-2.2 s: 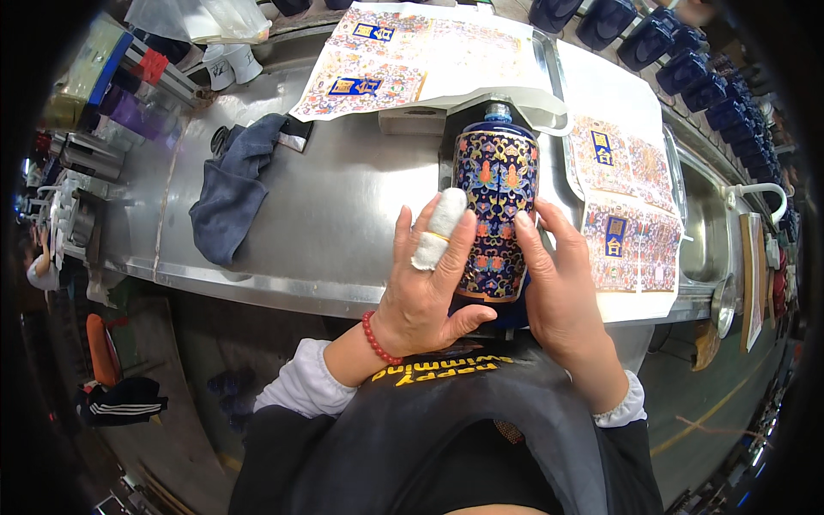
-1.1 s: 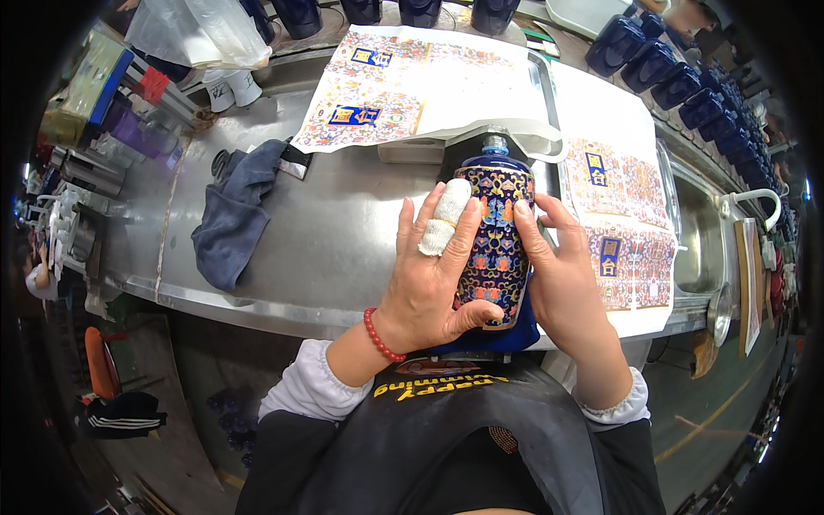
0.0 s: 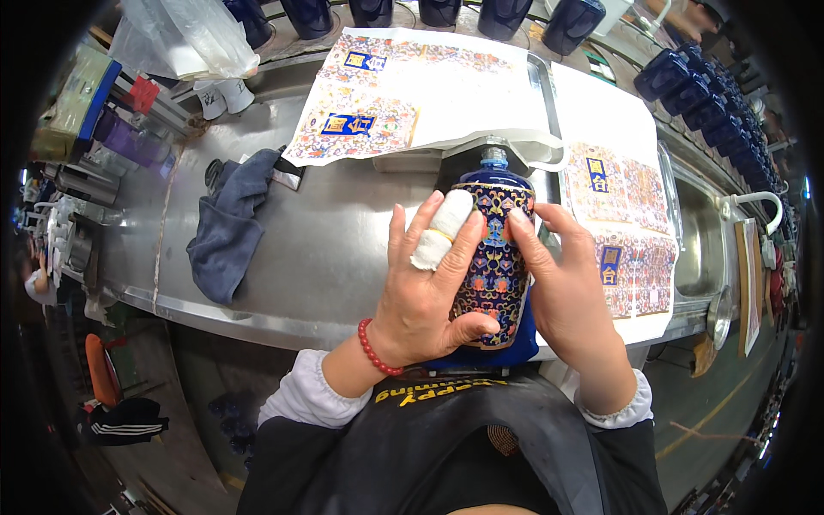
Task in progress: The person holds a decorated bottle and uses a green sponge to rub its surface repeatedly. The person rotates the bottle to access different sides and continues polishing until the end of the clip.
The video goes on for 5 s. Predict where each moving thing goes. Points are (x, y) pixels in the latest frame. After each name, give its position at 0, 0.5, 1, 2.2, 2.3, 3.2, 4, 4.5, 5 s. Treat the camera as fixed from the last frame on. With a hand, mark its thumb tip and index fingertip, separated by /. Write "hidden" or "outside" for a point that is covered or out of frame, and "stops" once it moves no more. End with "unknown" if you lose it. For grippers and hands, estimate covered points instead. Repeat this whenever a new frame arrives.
left hand: (504, 331)/(476, 217) (506, 313)/(477, 203) (515, 302)/(486, 192) (503, 327)/(476, 220) (502, 325)/(477, 219) (499, 371)/(479, 247) (508, 356)/(477, 244) (510, 379)/(485, 259) (481, 379)/(473, 297)
right hand: (541, 268)/(512, 217) (543, 259)/(512, 204) (540, 255)/(513, 197) (540, 268)/(510, 217) (540, 272)/(508, 221) (546, 297)/(515, 244) (540, 294)/(508, 249) (544, 301)/(520, 249) (531, 338)/(504, 296)

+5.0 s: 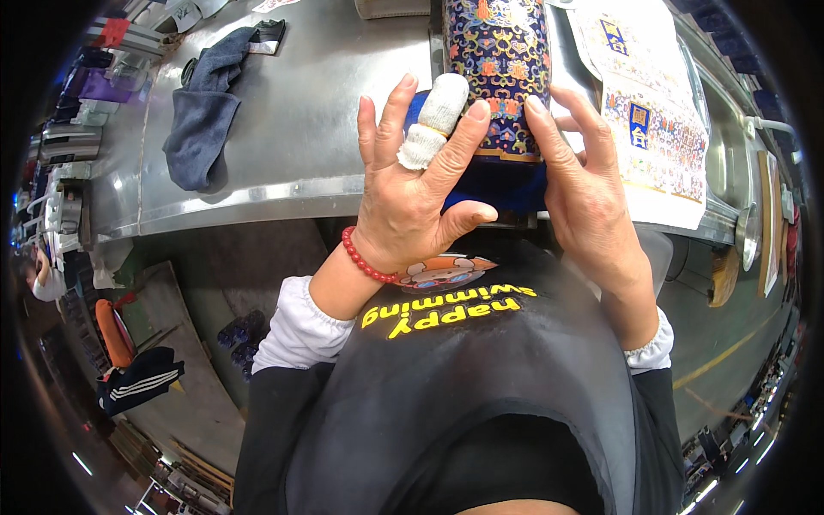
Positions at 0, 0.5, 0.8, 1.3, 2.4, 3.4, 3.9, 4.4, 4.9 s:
flat green scraper sponge: hidden hidden hidden hidden (566, 153) hidden hidden (536, 161) (525, 156)
left hand: (504, 220)/(484, 115) (500, 236)/(493, 144) (493, 241)/(489, 154) (497, 242)/(473, 114) (484, 215)/(479, 154) (476, 209)/(471, 154) (483, 210)/(482, 158) (481, 171)/(462, 61) (497, 177)/(439, 58)
right hand: (561, 183)/(523, 108) (561, 183)/(526, 108) (563, 186)/(529, 112) (560, 184)/(541, 108) (550, 188)/(523, 148) (552, 189)/(526, 157) (566, 175)/(560, 125) (553, 198)/(551, 174) (543, 143)/(542, 124)

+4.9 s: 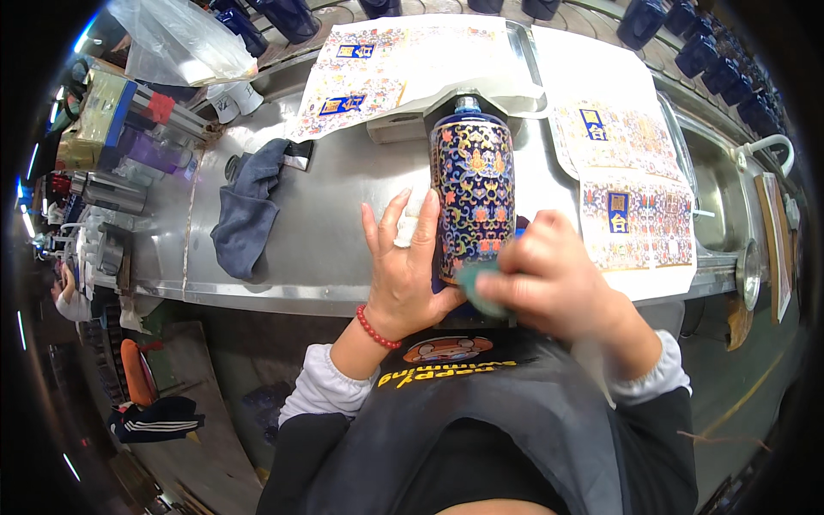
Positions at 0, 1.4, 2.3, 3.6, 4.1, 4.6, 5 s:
flat green scraper sponge: (480, 287) hidden hidden (528, 195) (528, 201) (536, 204) (542, 206)
left hand: (482, 287)/(430, 195) (473, 279)/(469, 220) (485, 291)/(479, 221) (486, 274)/(467, 189) (486, 276)/(472, 196) (483, 289)/(487, 198) (484, 291)/(491, 214)
right hand: (498, 272)/(489, 265) (527, 242)/(504, 209) (531, 235)/(509, 202) (521, 220)/(496, 177) (518, 226)/(492, 190) (532, 223)/(517, 169) (543, 219)/(540, 170)

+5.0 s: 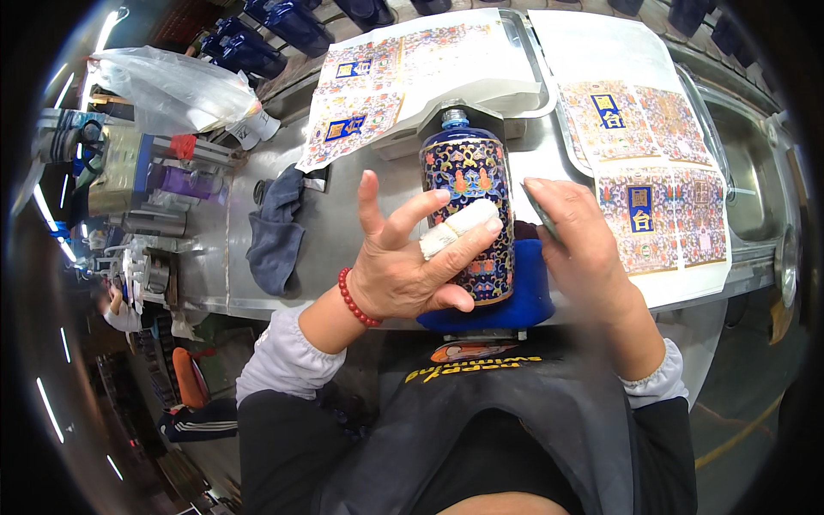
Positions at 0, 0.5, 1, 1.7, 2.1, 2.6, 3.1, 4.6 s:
flat green scraper sponge: (543, 216) (551, 212) (552, 206) hidden hidden hidden hidden (463, 215)
left hand: (479, 311)/(489, 230) (478, 314)/(494, 233) (485, 280)/(495, 206) (444, 174)/(447, 148) (464, 183)/(453, 145) (471, 198)/(459, 149) (481, 221)/(455, 143) (487, 299)/(420, 214)
right hand: (549, 228)/(534, 180) (551, 222)/(556, 197) (553, 219)/(555, 193) (545, 180)/(504, 130) (532, 198)/(493, 139) unknown

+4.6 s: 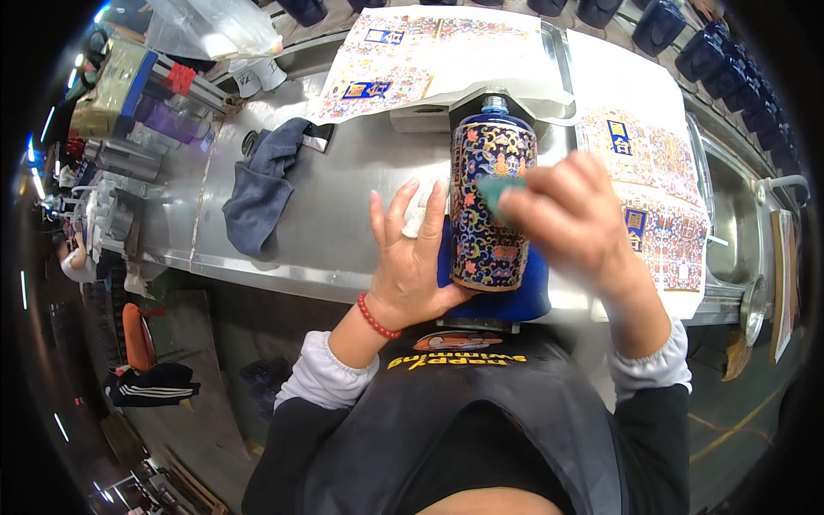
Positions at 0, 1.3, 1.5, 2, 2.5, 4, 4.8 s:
flat green scraper sponge: (500, 197) (520, 283) (551, 276) (511, 323) (532, 313) hidden hidden
left hand: (486, 288)/(440, 190) (486, 291)/(441, 181) (480, 289)/(443, 184) (481, 280)/(445, 174) (481, 290)/(452, 177) (495, 285)/(464, 190) (482, 307)/(499, 290)
right hand: (522, 213)/(513, 202) (518, 279)/(528, 261) (546, 268)/(556, 254) (526, 324)/(523, 313) (528, 319)/(536, 301) (527, 308)/(509, 285) (538, 296)/(522, 266)

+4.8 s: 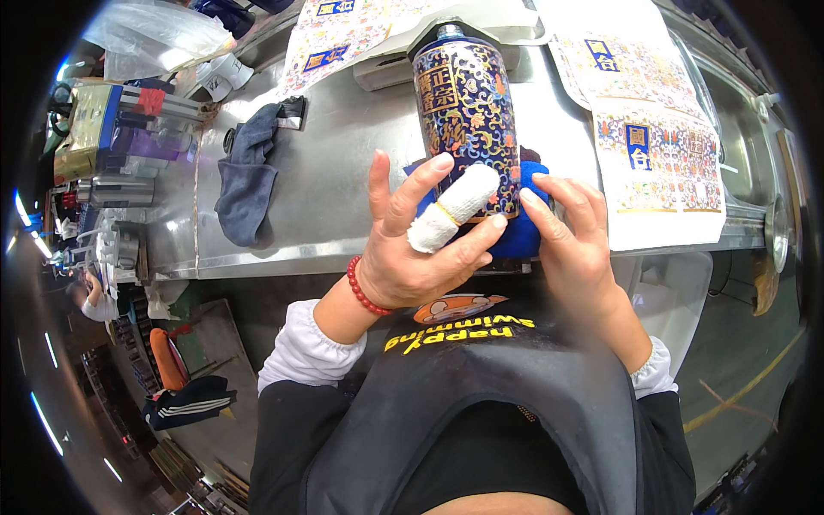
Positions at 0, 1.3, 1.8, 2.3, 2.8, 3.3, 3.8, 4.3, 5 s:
flat green scraper sponge: hidden hidden (576, 211) (529, 272) (526, 273) (528, 271) (551, 254) (559, 238) (498, 249)
left hand: (482, 249)/(497, 225) (477, 223)/(495, 224) (487, 220)/(492, 156) (481, 244)/(494, 219) (471, 243)/(472, 215) (473, 241)/(478, 212) (491, 241)/(511, 219) (487, 245)/(511, 216) (469, 222)/(419, 131)
right hand: (546, 229)/(518, 195) (559, 228)/(533, 193) (566, 217)/(574, 172) (531, 259)/(530, 241) (526, 259)/(526, 239) (530, 256)/(528, 238) (556, 243)/(553, 223) (563, 218)/(560, 201) (516, 265)/(504, 260)

